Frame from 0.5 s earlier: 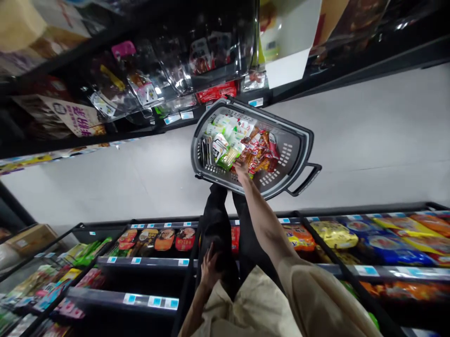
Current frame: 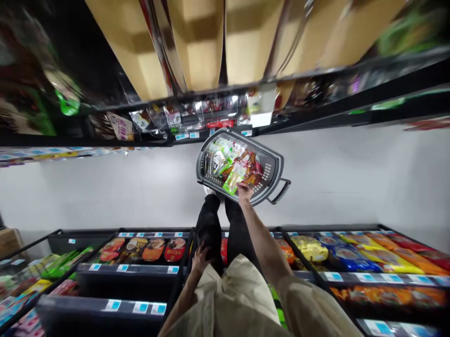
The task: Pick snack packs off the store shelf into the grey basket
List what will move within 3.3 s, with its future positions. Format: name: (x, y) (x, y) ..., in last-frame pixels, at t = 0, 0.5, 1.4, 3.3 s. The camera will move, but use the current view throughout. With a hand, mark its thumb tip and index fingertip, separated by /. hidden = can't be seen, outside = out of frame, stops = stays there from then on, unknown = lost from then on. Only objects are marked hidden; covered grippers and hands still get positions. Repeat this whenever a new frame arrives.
green and white snack pack: (235, 178) (223, 248) outside (144, 205)
left hand: (212, 261)/(211, 249) (209, 267)/(212, 253) outside unknown
right hand: (237, 184)/(240, 185) (230, 263)/(236, 250) outside (144, 223)/(155, 211)

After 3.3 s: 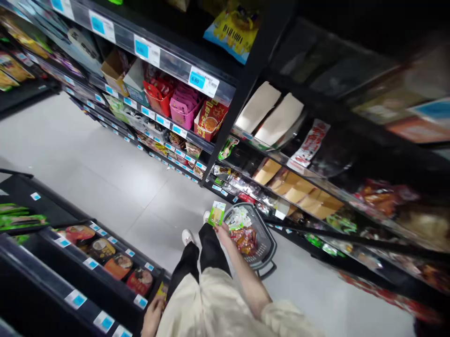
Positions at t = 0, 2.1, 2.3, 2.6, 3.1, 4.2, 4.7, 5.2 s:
white snack pack with black label: hidden hidden hidden hidden hidden (260, 243) (277, 256) (244, 267)

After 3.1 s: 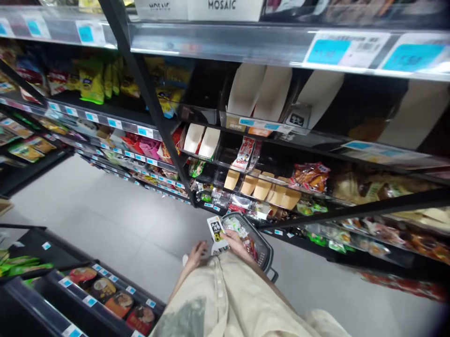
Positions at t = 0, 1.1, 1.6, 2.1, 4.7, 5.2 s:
white snack pack with black label: hidden (217, 233) (235, 243) (222, 267) hidden (234, 250)
left hand: (206, 243)/(207, 245) (217, 237)/(216, 240) (218, 205)/(218, 204) (193, 271)/(191, 266) (192, 258)/(197, 259) unknown

